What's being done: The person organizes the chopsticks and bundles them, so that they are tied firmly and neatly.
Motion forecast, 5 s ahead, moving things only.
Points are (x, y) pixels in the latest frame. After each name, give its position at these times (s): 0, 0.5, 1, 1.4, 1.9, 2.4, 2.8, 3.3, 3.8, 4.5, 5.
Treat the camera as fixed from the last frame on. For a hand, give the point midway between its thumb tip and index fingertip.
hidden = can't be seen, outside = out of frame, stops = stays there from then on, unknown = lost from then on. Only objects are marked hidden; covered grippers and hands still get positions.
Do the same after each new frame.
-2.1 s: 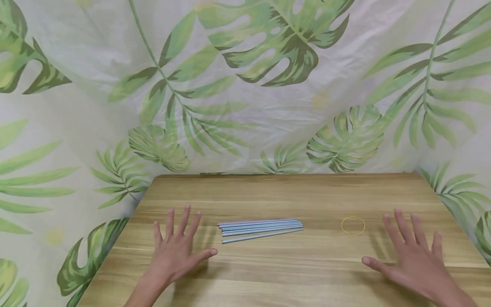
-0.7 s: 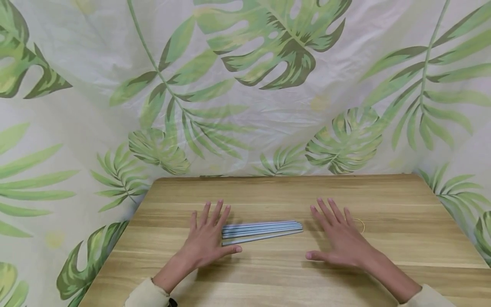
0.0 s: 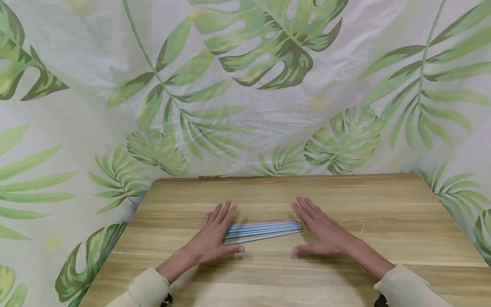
left hand: (231, 224) (231, 224) (232, 225) (233, 227) (235, 231) (236, 234) stops
right hand: (283, 224) (275, 224) (272, 223) (271, 224) (269, 226) (270, 230) stops

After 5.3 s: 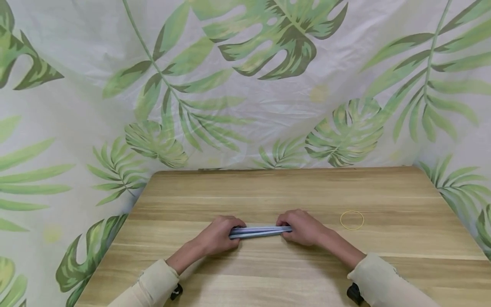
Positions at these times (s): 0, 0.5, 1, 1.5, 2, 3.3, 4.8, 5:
bunch of light blue chopsticks: (261, 232) (261, 231) (265, 229) (269, 226) (275, 227) (281, 217) (286, 218) (287, 216)
left hand: (234, 232) (235, 232) (237, 229) (243, 229) (249, 231) (257, 216) (263, 221) (261, 219)
right hand: (272, 230) (272, 230) (276, 228) (279, 226) (284, 227) (288, 219) stops

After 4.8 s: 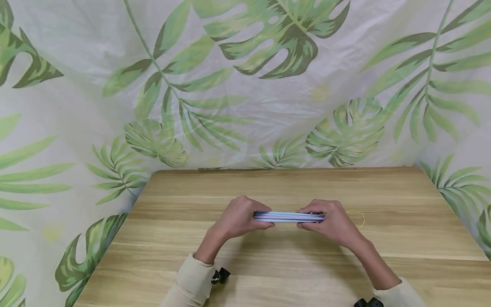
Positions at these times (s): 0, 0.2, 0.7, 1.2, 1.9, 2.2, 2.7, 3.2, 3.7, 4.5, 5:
right hand: (287, 220) (290, 219) (296, 206) (294, 204) (302, 195) (313, 188) (311, 190) (334, 190) (339, 202) (337, 208) (337, 210)

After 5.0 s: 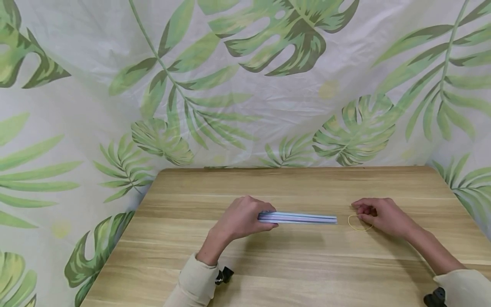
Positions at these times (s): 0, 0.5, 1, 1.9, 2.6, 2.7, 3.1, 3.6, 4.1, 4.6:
bunch of light blue chopsticks: (295, 218) (296, 220) (297, 220) (294, 214) (290, 203) (288, 201) (283, 193) (285, 197) (284, 194) (289, 196)
yellow rubber band: (360, 222) (359, 222) (348, 219) (330, 210) (318, 207) (318, 205) (314, 210) stops
left hand: (266, 221) (267, 222) (268, 222) (266, 217) (262, 209) (261, 208) (257, 202) (258, 206) stops
right hand: (345, 210) (344, 210) (339, 210) (317, 203) (311, 208) (310, 208) (304, 212) (295, 225) (304, 209) (300, 208)

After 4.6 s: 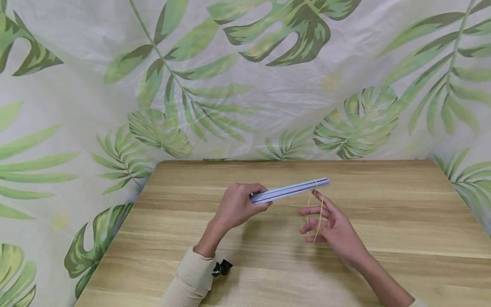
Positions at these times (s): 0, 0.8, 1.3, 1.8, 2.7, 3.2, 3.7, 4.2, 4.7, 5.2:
bunch of light blue chopsticks: (288, 190) (287, 205) (289, 210) (288, 200) (285, 192) (285, 191) (285, 190) (286, 192) (284, 188) (284, 187)
yellow rubber band: (315, 210) (327, 210) (322, 214) (320, 215) (316, 207) (314, 209) (322, 209) (322, 206) (323, 205) (317, 208)
left hand: (260, 199) (257, 211) (259, 215) (259, 206) (258, 201) (257, 201) (257, 198) (258, 201) (258, 199) (258, 197)
right hand: (300, 202) (309, 199) (302, 211) (304, 217) (303, 215) (296, 221) (312, 211) (311, 212) (312, 200) (307, 199)

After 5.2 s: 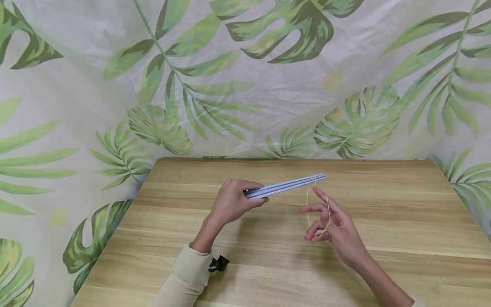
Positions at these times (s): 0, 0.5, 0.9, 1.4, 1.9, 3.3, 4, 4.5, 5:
bunch of light blue chopsticks: (285, 186) (287, 187) (287, 195) (290, 203) (291, 206) (291, 206) (293, 211) (294, 205) (296, 203)
yellow rubber band: (318, 206) (320, 208) (324, 211) (329, 213) (323, 211) (314, 208) (312, 213) (310, 205) (314, 203)
left hand: (258, 195) (259, 196) (258, 202) (257, 209) (254, 208) (257, 208) (264, 213) (263, 209) (263, 208)
right hand: (307, 197) (310, 195) (313, 193) (313, 195) (303, 207) (312, 208) (295, 213) (306, 206) (310, 205)

